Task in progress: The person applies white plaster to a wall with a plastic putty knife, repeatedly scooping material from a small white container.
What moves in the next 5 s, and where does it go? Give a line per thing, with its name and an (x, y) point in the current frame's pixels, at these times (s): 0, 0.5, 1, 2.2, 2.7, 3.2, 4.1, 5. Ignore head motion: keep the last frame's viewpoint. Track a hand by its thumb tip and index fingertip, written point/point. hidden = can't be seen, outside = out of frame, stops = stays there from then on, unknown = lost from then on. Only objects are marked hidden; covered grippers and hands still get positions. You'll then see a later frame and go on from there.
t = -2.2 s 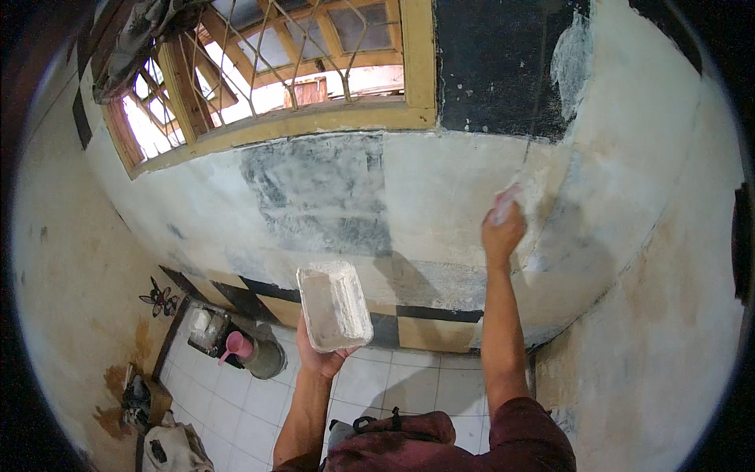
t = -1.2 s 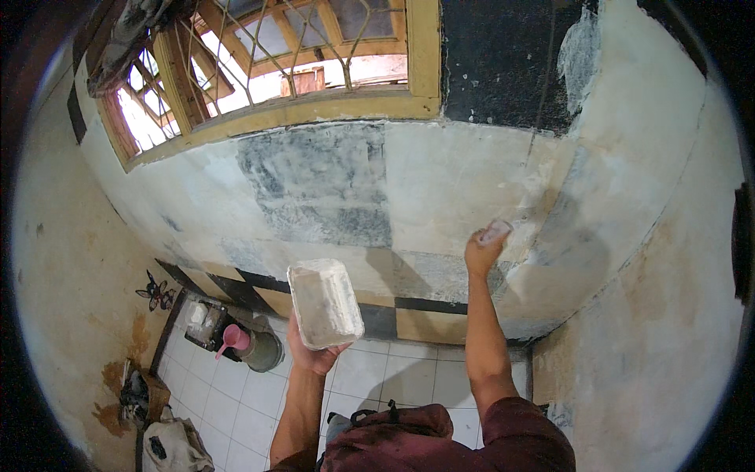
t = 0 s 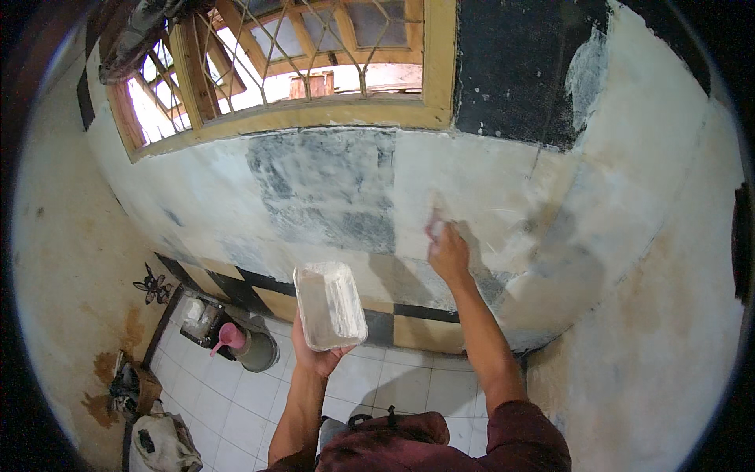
small white plastic container: (330, 306) (318, 310) (317, 310) (326, 312) (319, 320) (319, 316) (308, 311) (325, 302)
red plastic putty knife: (436, 224) (450, 240) (476, 204) (497, 245) (473, 247) (478, 144) (449, 215) (368, 300)
left hand: (300, 308)/(334, 297) (292, 314)/(322, 302) (291, 313)/(323, 300) (297, 315)/(330, 303) (290, 324)/(321, 309) (291, 321)/(323, 306) (281, 319)/(312, 301) (291, 308)/(329, 293)
right hand: (442, 238)/(447, 223) (452, 250)/(461, 236) (465, 218)/(479, 205) (497, 262)/(498, 250) (469, 264)/(464, 247) (474, 187)/(467, 175) (450, 234)/(446, 229) (379, 298)/(377, 292)

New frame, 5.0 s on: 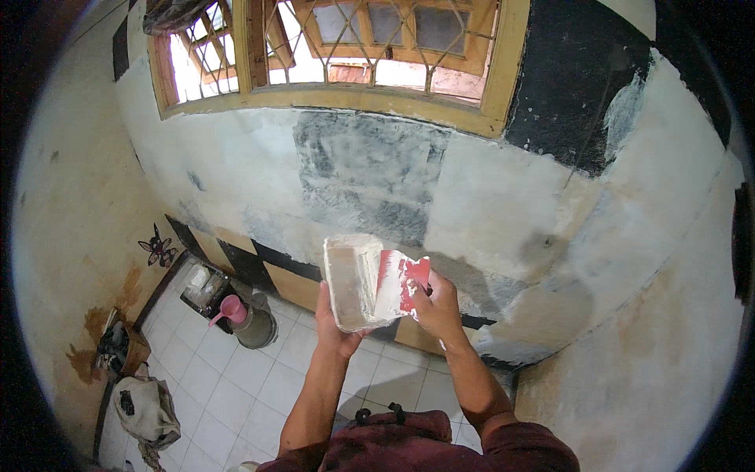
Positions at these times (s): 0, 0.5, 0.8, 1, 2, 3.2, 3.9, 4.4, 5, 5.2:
small white plastic container: (357, 282) (369, 293) (372, 286) (373, 281) (379, 277) (383, 278) (384, 275) (399, 271) (399, 281) (396, 280)
red plastic putty knife: (402, 284) (405, 283) (408, 285) (420, 279) (535, 180) (537, 158) (568, 74) (556, 108) (631, 74) (543, 90)
left hand: (324, 283)/(362, 274) (334, 287)/(360, 278) (335, 280)/(365, 272) (340, 279)/(377, 275) (349, 273)/(385, 267) (353, 275)/(389, 268) (354, 273)/(389, 266) (372, 267)/(405, 263) (371, 276)/(406, 272) (365, 275)/(401, 270)
right hand: (414, 283)/(411, 278) (406, 283)/(405, 280) (412, 282)/(408, 275) (434, 277)/(430, 265) (544, 193)/(539, 181) (548, 167)/(543, 158) (560, 94)/(563, 83) (553, 137)/(550, 134) (618, 80)/(620, 73) (552, 105)/(549, 93)

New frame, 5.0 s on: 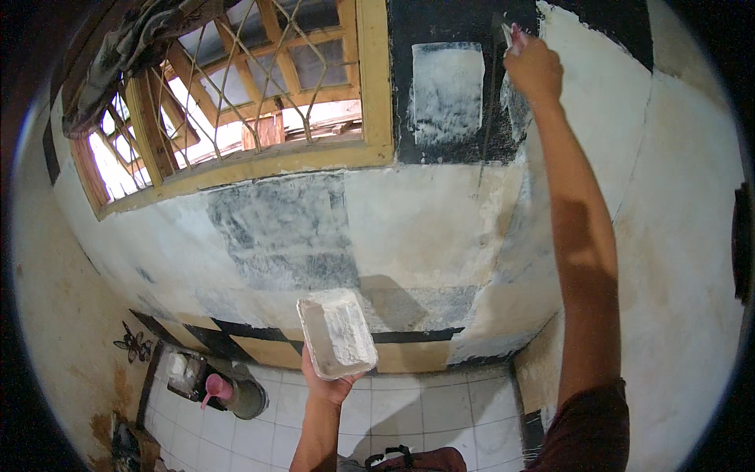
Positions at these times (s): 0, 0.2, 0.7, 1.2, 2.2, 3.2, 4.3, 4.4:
small white plastic container: (336, 334) (332, 334) (324, 335) (328, 335) (329, 336) (316, 329) (328, 330) (329, 330)
red plastic putty knife: (514, 39) (421, 96) (436, 158) (416, 11) (426, 114) (428, 25) (502, 16) (503, 22)
left hand: (308, 338)/(341, 323) (302, 339)/(335, 322) (296, 342)/(327, 326) (302, 337)/(331, 321) (301, 339)/(333, 325) (289, 336)/(320, 319) (298, 333)/(331, 318) (299, 333)/(332, 318)
right hand: (500, 52)/(503, 44) (433, 108)/(429, 97) (448, 171)/(437, 169) (434, 29)/(422, 17) (456, 130)/(435, 116) (451, 37)/(445, 31) (514, 40)/(503, 33) (514, 45)/(503, 39)

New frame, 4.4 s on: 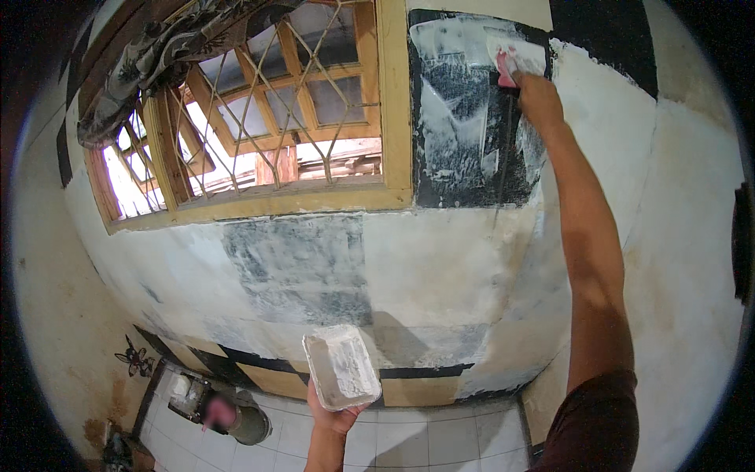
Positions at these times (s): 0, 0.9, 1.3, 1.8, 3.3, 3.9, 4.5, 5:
small white plastic container: (342, 367) (316, 374) (324, 370) (330, 372) (304, 383) (306, 382) (306, 381) (322, 375)
red plastic putty knife: (514, 61) (392, 49) (445, 78) (490, 69) (438, 23) (428, 60) (459, 40) (522, 40)
left hand: (313, 369)/(345, 355) (290, 380)/(319, 363) (297, 376)/(327, 360) (302, 374)/(333, 358) (280, 391)/(307, 373) (281, 387)/(308, 368) (281, 388)/(309, 369) (297, 379)/(326, 362)
right hand: (524, 85)/(515, 79) (395, 73)/(388, 62) (458, 102)/(453, 100) (503, 95)/(493, 85) (431, 43)/(442, 34) (439, 83)/(439, 80) (482, 59)/(474, 54) (542, 62)/(533, 55)

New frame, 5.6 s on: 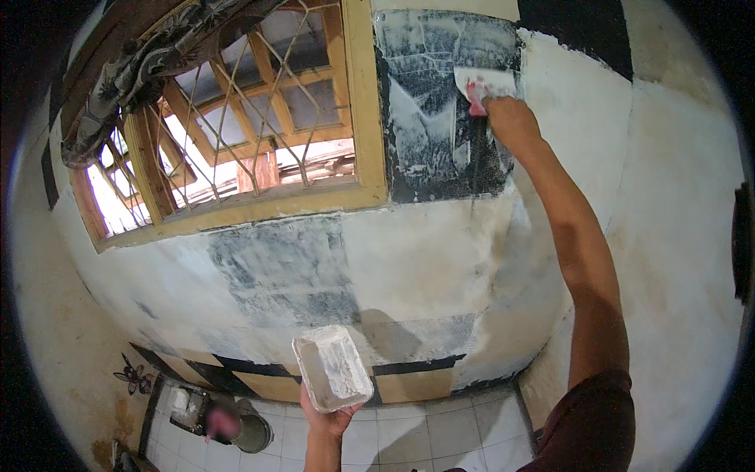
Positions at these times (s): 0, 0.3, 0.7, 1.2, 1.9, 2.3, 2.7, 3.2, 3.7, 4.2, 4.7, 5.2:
small white plastic container: (333, 368) (340, 368) (342, 369) (312, 381) (322, 378) (324, 380) (321, 382) (324, 387) (329, 391) (321, 384) (328, 368) (327, 383)
red plastic putty knife: (483, 88) (501, 24) (517, 142) (500, 26) (425, 178) (437, 171) (446, 166) (442, 246) (502, 171) (477, 142) (473, 171) (502, 179)
left hand: (306, 374)/(336, 358) (312, 373)/(343, 356) (314, 375)/(345, 361) (286, 387)/(314, 368) (296, 383)/(325, 367) (300, 383)/(329, 367) (297, 388)/(325, 372) (298, 392)/(327, 378) (303, 396)/(332, 382) (298, 389)/(326, 373) (301, 373)/(332, 359) (302, 387)/(333, 374)
right hand: (499, 111)/(490, 106) (516, 43)/(501, 31) (524, 148)/(514, 138) (492, 40)/(488, 22) (434, 192)/(423, 185) (451, 27)/(449, 21) (463, 193)/(454, 181) (452, 269)/(446, 262) (510, 172)/(503, 166) (471, 172)/(474, 169) (467, 203)/(466, 199) (502, 192)/(504, 188)

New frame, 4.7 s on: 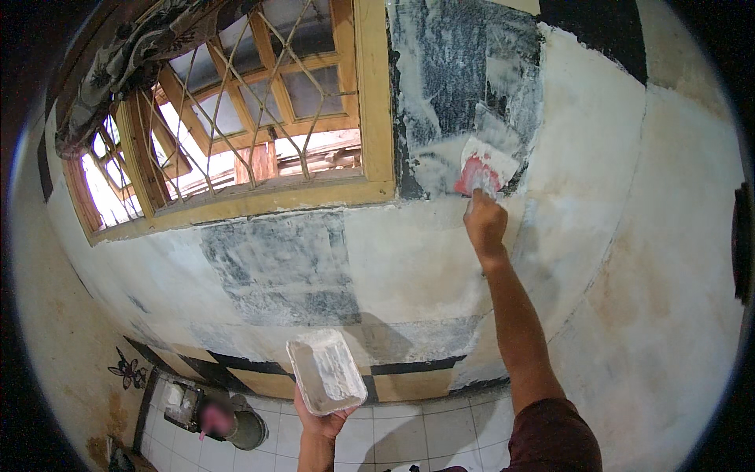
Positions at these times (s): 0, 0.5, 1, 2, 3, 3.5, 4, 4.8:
small white plastic container: (327, 372) (327, 389) (303, 400) (327, 399) (312, 403) (320, 400) stops
red plastic putty knife: (483, 169) (516, 178) (424, 172) (431, 202) (440, 103) (433, 76) (436, 234) (436, 230)
left hand: (299, 377)/(331, 362) (300, 393)/(333, 378) (279, 405)/(307, 388) (300, 406)/(330, 390) (289, 409)/(317, 393) (295, 404)/(325, 388) stops
right hand: (475, 201)/(474, 197) (516, 192)/(518, 188) (435, 183)/(436, 172) (436, 231)/(429, 221) (464, 78)/(459, 81) (439, 96)/(435, 80) (441, 240)/(436, 230) (439, 254)/(433, 247)

